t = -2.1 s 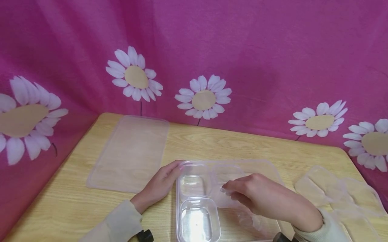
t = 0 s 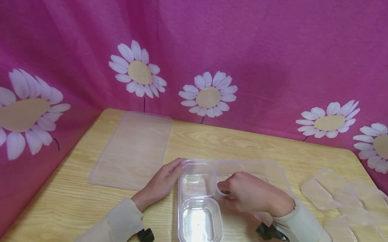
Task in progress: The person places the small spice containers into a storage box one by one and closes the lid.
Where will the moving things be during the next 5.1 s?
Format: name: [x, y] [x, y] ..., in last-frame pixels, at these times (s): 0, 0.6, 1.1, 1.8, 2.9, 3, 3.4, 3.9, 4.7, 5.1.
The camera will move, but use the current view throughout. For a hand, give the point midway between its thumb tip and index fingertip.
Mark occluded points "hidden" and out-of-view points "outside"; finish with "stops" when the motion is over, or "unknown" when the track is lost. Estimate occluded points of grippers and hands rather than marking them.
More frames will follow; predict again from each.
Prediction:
right hand: [229, 196] [231, 194] [232, 193] [233, 192] [225, 193] [225, 192] [228, 179] [246, 178] [293, 172] [301, 178]

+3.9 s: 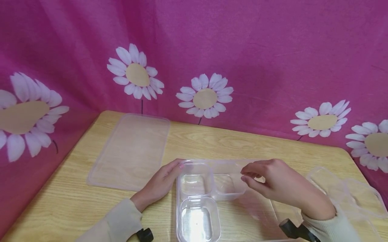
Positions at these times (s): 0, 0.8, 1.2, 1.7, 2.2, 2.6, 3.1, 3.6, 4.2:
small clear plastic spice container: [319, 184] [319, 184] [319, 184] [319, 184] [320, 187] [318, 187] [316, 187] [313, 186] [311, 185]
right hand: [242, 177] [287, 170] [295, 176] [306, 177] [304, 181] [307, 182] [304, 183] [299, 185] [299, 183]

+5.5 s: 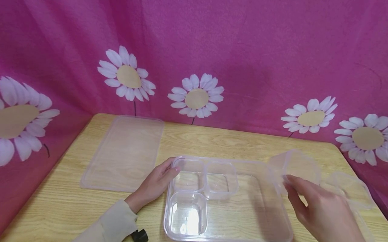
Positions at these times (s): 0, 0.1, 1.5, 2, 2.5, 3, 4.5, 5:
small clear plastic spice container: [293, 171] [290, 172] [249, 202] [237, 211] [228, 215] [225, 217] stops
right hand: [284, 182] [281, 184] [240, 227] [228, 234] [220, 234] [214, 236] [214, 229] [214, 228]

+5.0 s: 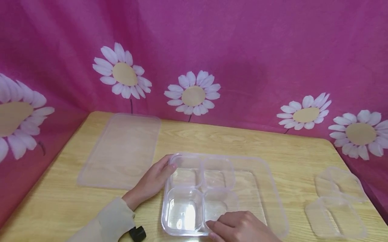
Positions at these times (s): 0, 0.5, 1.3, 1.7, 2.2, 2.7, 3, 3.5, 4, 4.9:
right hand: [211, 224] [210, 225] [211, 225] [211, 225] [211, 225] [210, 226] [210, 228] [219, 224] [246, 196] [291, 181]

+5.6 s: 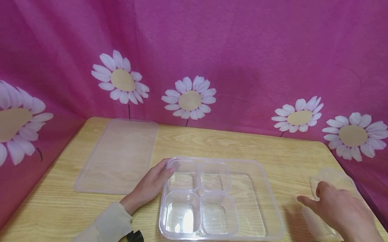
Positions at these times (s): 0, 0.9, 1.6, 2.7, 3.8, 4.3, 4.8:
small clear plastic spice container: [324, 220] [321, 213] [304, 196] [292, 171] [275, 166] [263, 171] [253, 175]
right hand: [305, 198] [299, 208] [288, 203] [287, 185] [267, 180] [257, 183] [249, 186]

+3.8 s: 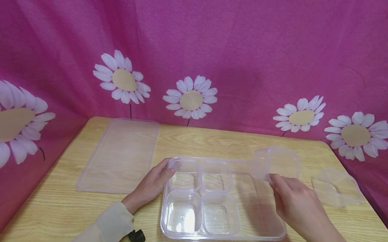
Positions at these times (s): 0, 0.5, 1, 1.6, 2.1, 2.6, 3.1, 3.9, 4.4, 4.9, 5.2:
small clear plastic spice container: [276, 166] [265, 170] [255, 175] [249, 179] stops
right hand: [268, 180] [259, 183] [251, 186] [248, 192] [244, 193] stops

